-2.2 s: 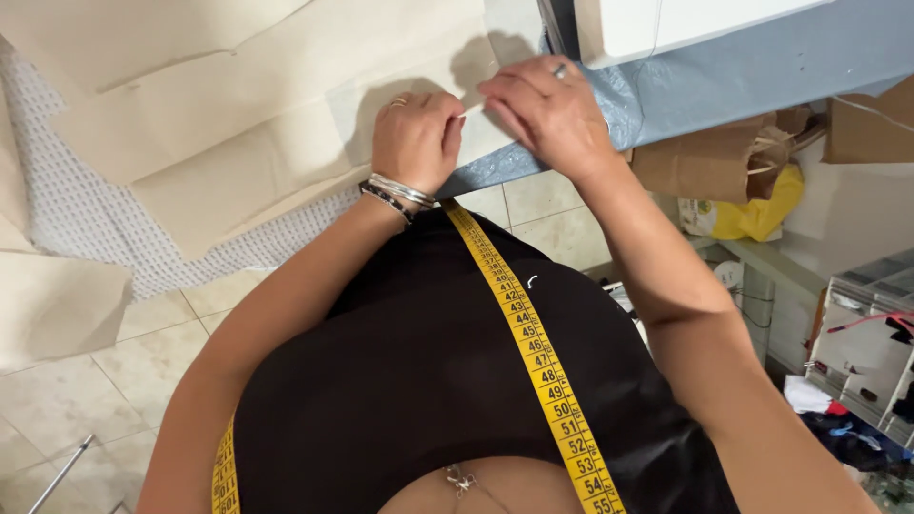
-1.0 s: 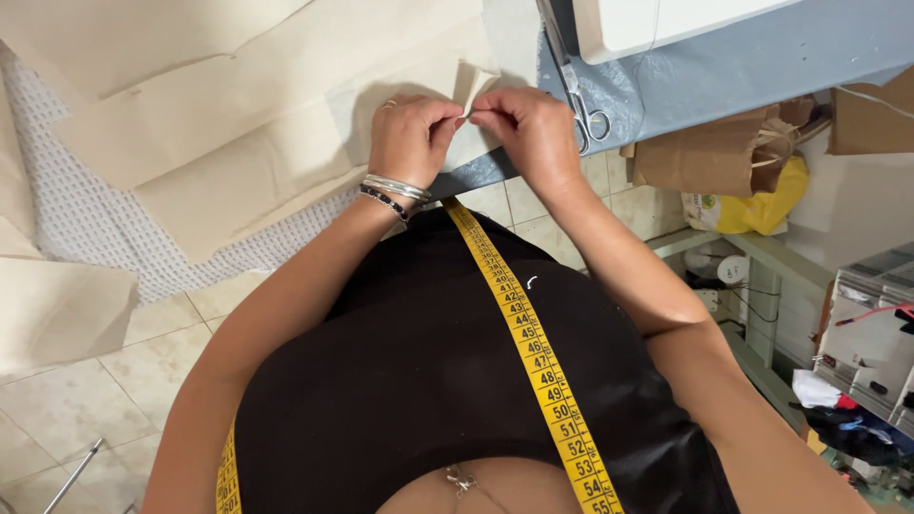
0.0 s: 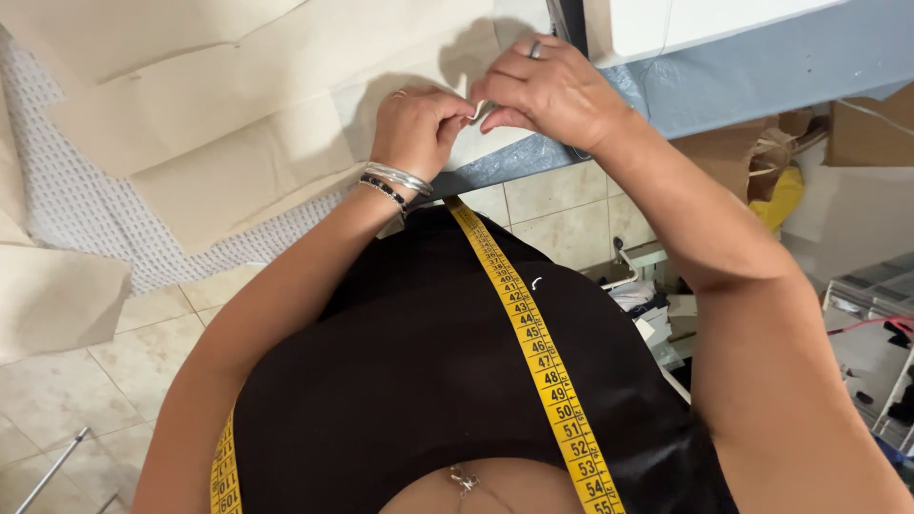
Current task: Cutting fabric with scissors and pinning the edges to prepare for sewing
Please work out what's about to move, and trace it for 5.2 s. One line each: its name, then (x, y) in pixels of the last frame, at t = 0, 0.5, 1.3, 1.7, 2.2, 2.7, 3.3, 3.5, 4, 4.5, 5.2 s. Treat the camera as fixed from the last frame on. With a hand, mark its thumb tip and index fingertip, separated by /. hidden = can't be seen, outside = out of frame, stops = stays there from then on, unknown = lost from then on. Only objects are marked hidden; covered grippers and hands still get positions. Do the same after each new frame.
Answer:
cream fabric panel with folded hem: (307, 151) (309, 139) (305, 139) (299, 136) (289, 147) (283, 153) (280, 150) (276, 151) (273, 153) (266, 156) (261, 154)
left hand: (465, 113)/(478, 115) (375, 179)/(394, 158) (348, 186)/(327, 190) (333, 163)/(299, 178) (299, 195)/(286, 197) (273, 196)/(252, 213) (268, 191)/(240, 206) (268, 191)/(234, 206) (253, 193)/(225, 216) (242, 190)/(217, 219) (213, 241)/(207, 238)
right hand: (478, 129)/(474, 94) (473, 141)/(468, 123) (392, 166)/(395, 161) (386, 154)/(387, 151) (355, 171)/(332, 179) (336, 178)/(330, 177) (336, 176)/(299, 193) (318, 181)/(281, 202) (331, 179)/(292, 197) (312, 187)/(271, 205) (263, 226)/(230, 224)

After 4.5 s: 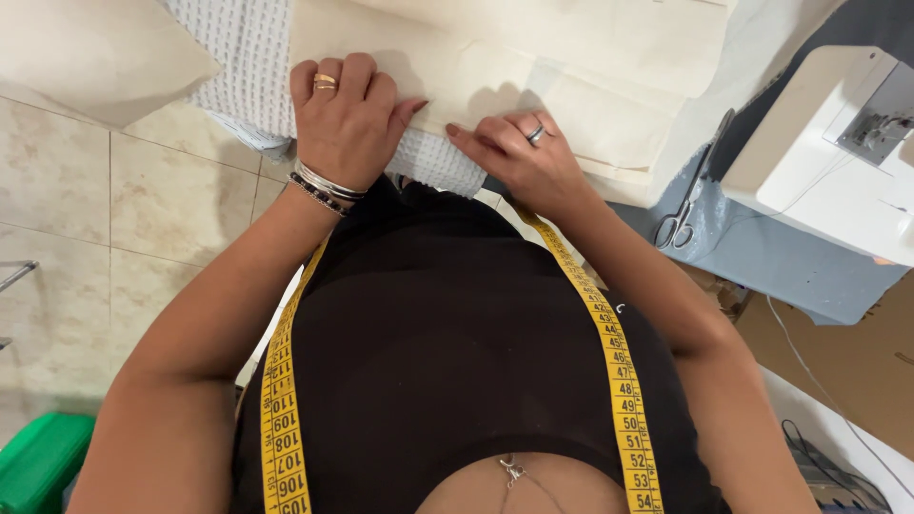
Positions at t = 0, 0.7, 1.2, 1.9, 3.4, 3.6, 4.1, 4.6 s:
left hand: (428, 91)/(375, 98) (347, 112)/(346, 106) (390, 124)/(371, 118) (378, 103)/(335, 99) (343, 89)/(303, 86) (339, 81)/(297, 82) (315, 86)/(288, 92) (300, 90)/(283, 95)
right hand: (492, 135)/(451, 125) (423, 137)/(402, 116) (405, 128)/(392, 116) (393, 134)/(379, 119) (390, 133)/(369, 112) stops

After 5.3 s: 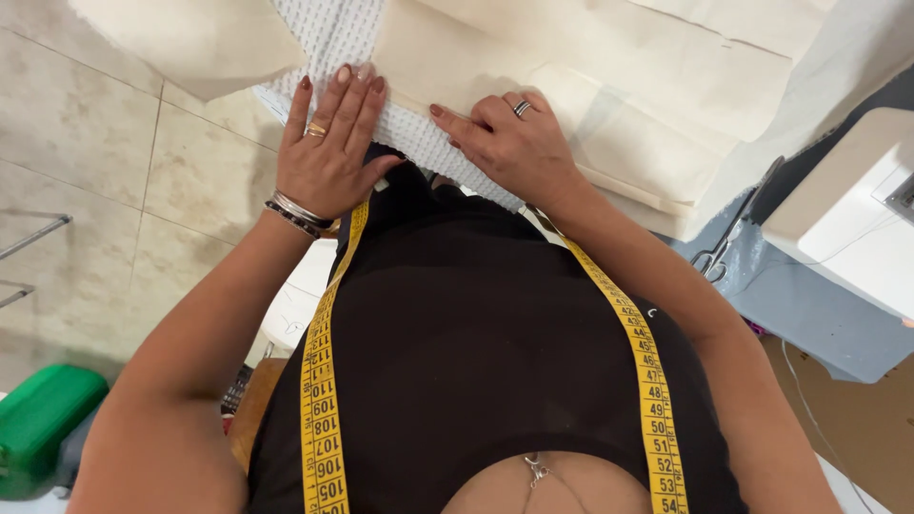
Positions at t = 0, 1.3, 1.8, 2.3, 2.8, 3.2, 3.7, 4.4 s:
cream fabric panel with folded hem: (543, 86) (548, 106) (548, 106) (548, 106) (548, 106) (548, 106) (548, 106) (571, 96)
dark-headed sewing pin: hidden hidden hidden outside outside (599, 126) (536, 140) (517, 133)
left hand: (407, 158)/(380, 83) (445, 181)/(475, 124) (436, 154)/(470, 122) (437, 153)/(467, 120) (448, 143)/(474, 113) (455, 139)/(482, 109) (490, 173)/(492, 113) (479, 123)/(477, 115)
right hand: (449, 128)/(432, 109) (555, 89)/(558, 49) outside outside outside (631, 118)/(623, 118) (552, 139)/(548, 133) (534, 128)/(529, 127)

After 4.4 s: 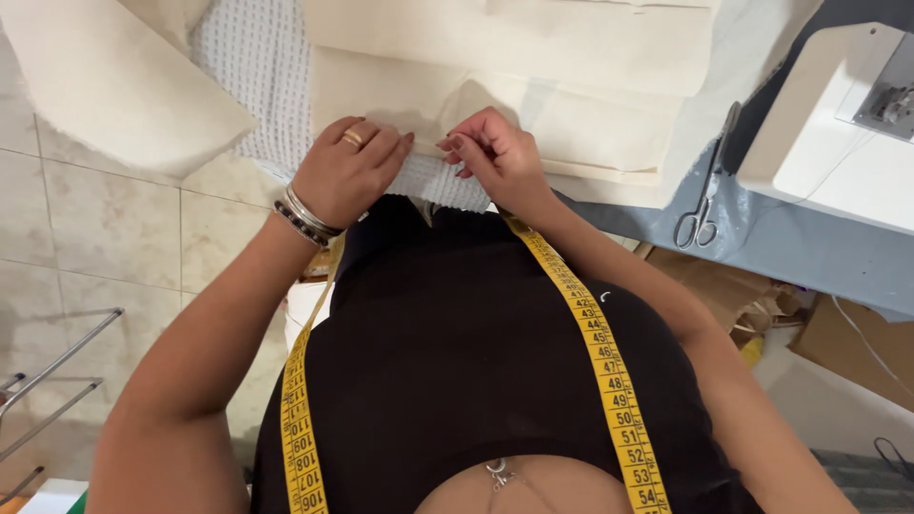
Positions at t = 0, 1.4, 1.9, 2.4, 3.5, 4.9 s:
cream fabric panel with folded hem: (488, 103) (508, 111) (507, 109) (514, 112) (503, 117) (518, 104)
left hand: (406, 147)/(404, 140) (435, 136)/(430, 133) (431, 133)/(428, 132) (438, 149)/(437, 147) (378, 123)/(386, 125) (342, 65)/(342, 52)
right hand: (453, 140)/(450, 140) (447, 148)/(449, 147) (447, 157)/(446, 148) (451, 152)/(451, 147) (571, 180)/(569, 167) (683, 129)/(685, 127)

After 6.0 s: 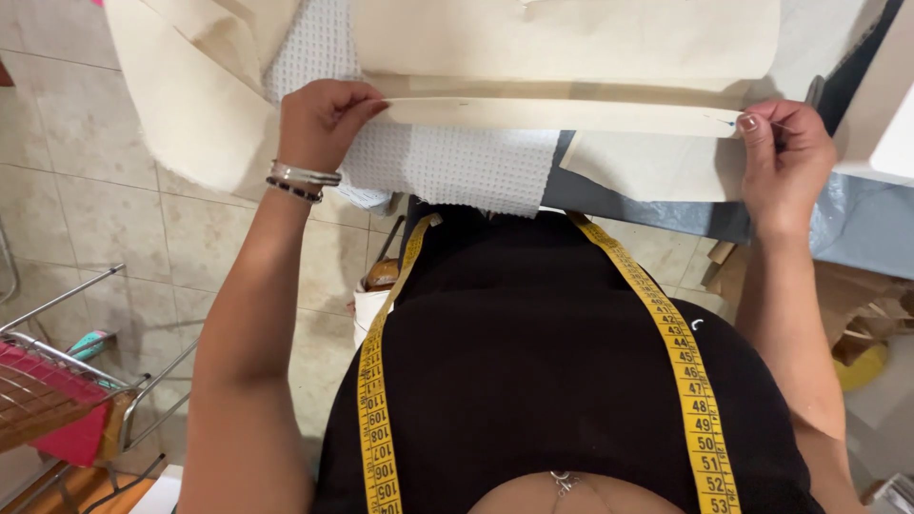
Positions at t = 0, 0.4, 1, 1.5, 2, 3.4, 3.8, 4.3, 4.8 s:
cream fabric panel with folded hem: (560, 106) (543, 111) (523, 103) (524, 108) (668, 127) stops
cream fabric panel with pinned hem: (564, 31) (564, 31) (564, 31) (564, 31) (564, 31) (555, 39) (562, 10) outside outside
left hand: (384, 103)/(382, 105) (358, 147)/(379, 149) (511, 199)/(515, 149) (428, 182)/(400, 129) (405, 181)/(377, 132) (375, 128)/(385, 135) (391, 130)/(400, 133) (362, 132)/(353, 105) (380, 70)/(372, 25)
right hand: (753, 113)/(752, 119) (725, 171)/(729, 170) (557, 212)/(559, 157) (560, 212)/(562, 157) (564, 209)/(566, 161) (711, 165)/(722, 147) (718, 163)/(727, 149) (745, 161)/(766, 138) (753, 137)/(764, 110)

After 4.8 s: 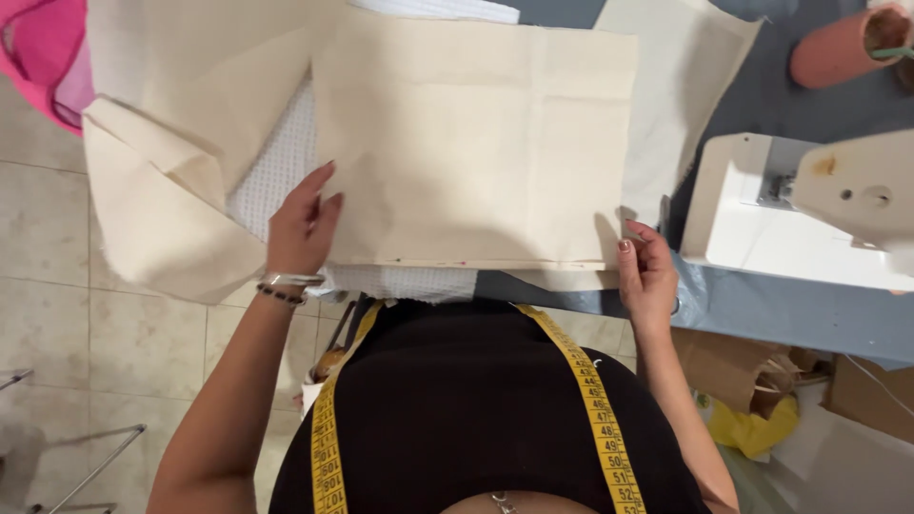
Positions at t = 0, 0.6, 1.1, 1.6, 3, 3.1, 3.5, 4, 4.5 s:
cream fabric panel with pinned hem: (471, 146) (445, 126) (438, 130) (439, 129) (500, 158) (494, 159) (487, 154) (486, 136) outside
left hand: (336, 200)/(330, 168) (329, 209)/(349, 180) (337, 127)/(332, 99) (339, 124)/(353, 68) (326, 180)/(322, 163) (325, 179)/(320, 157) (328, 166)/(315, 136) (349, 139)/(342, 73) outside
right hand: (629, 243)/(634, 224) (617, 237)/(631, 222) (608, 218)/(616, 205) (596, 215)/(607, 194) (634, 206)/(620, 195) (641, 199)/(621, 191) (634, 206)/(617, 203) (608, 160)/(615, 120) outside

